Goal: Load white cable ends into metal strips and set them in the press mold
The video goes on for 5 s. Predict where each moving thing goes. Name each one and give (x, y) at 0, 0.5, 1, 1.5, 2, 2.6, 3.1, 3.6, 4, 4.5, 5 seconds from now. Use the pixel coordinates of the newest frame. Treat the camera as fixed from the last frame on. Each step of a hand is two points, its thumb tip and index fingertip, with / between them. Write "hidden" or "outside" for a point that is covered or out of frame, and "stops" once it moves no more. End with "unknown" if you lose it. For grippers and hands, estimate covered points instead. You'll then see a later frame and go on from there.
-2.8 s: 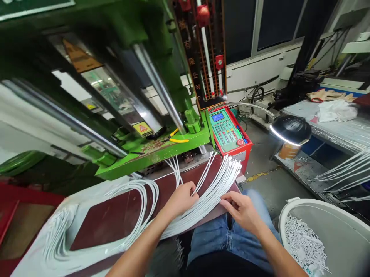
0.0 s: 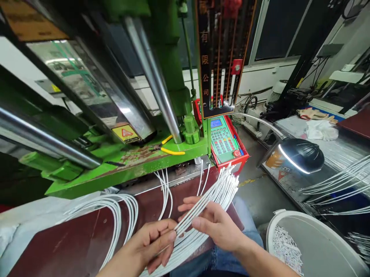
flat metal strip: (178, 181) (178, 181) (178, 181) (178, 181) (172, 182) (201, 204) (200, 207) (202, 206) (200, 208) (200, 212) (202, 214)
bunch of four white cables: (190, 217) (211, 220) (217, 239) (195, 243) (195, 248) (204, 249) (206, 255) (208, 265) (204, 264) (204, 266) (204, 267)
left hand: (180, 234)/(175, 252) (217, 241)/(222, 253) (223, 242)/(234, 252) (195, 238)/(205, 234) (196, 234)/(205, 239) (210, 239)/(213, 255) (216, 246)/(214, 259) (209, 241)/(215, 246) (210, 244)/(210, 257) (210, 245)/(209, 255) (204, 241)/(204, 256)
right hand: (193, 221)/(186, 203) (201, 209)/(190, 223) (196, 212)/(188, 204) (191, 197)/(197, 195) (179, 183)/(182, 176) (207, 216)/(204, 200) (204, 212)/(199, 202) (208, 211)/(201, 200) (206, 213)/(200, 201) (205, 216)/(199, 204) (208, 217)/(201, 208)

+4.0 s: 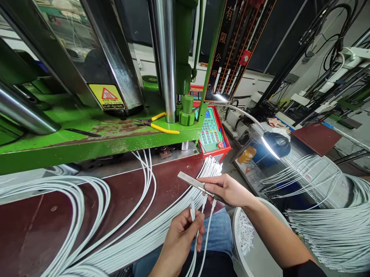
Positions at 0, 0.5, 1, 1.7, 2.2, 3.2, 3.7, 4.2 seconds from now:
flat metal strip: (198, 185) (197, 188) (199, 189) (197, 192) (200, 190) (199, 192) (195, 189) (181, 171)
bunch of four white cables: (199, 229) (198, 230) (200, 229) (200, 232) (205, 232) (203, 226) (198, 222) (188, 201)
left hand: (205, 213)/(203, 224) (205, 213)/(201, 224) (200, 210)/(198, 224) (200, 212)/(194, 228) (199, 211)/(201, 215) (197, 205)/(199, 213) (194, 200)/(195, 207) (135, 167)/(134, 167)
right hand: (204, 187)/(195, 181) (203, 190)/(194, 183) (206, 191)/(197, 186) (206, 194)/(196, 189) (209, 192)/(198, 186) (208, 193)/(198, 188) (204, 192)/(194, 186) (186, 175)/(182, 172)

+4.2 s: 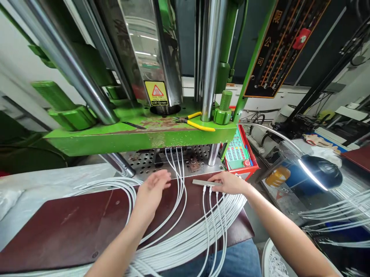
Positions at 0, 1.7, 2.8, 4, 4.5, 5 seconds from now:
flat metal strip: (208, 183) (203, 189) stops
flat metal strip: hidden (168, 161) (207, 201) (213, 213) (222, 209) (223, 202)
bunch of four white cables: (180, 178) (178, 190) (217, 248) (227, 253) (232, 246) (229, 235)
white plastic runner scrap: hidden (172, 161) (210, 208) (225, 212) (247, 207) hidden
left hand: (170, 174)/(169, 173) (183, 189)/(191, 190) (193, 198)/(196, 205) (212, 202)/(214, 210) (213, 199)/(213, 214) (212, 194)/(212, 209)
right hand: (212, 189)/(207, 184) (192, 147)/(191, 154) (229, 215)/(220, 194) (233, 213)/(231, 217) (254, 198)/(247, 205) unknown

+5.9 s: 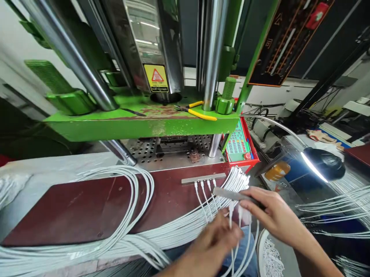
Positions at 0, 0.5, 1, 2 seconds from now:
flat metal strip: (237, 198) (217, 148) (190, 170) (192, 169)
bunch of four white cables: (208, 202) (208, 202) (208, 202) (211, 213)
bunch of four white cables: (240, 235) hidden hidden (116, 170)
right hand: (240, 203)/(237, 203) (222, 158)/(225, 164) (195, 172)/(199, 168) (204, 180)/(199, 177)

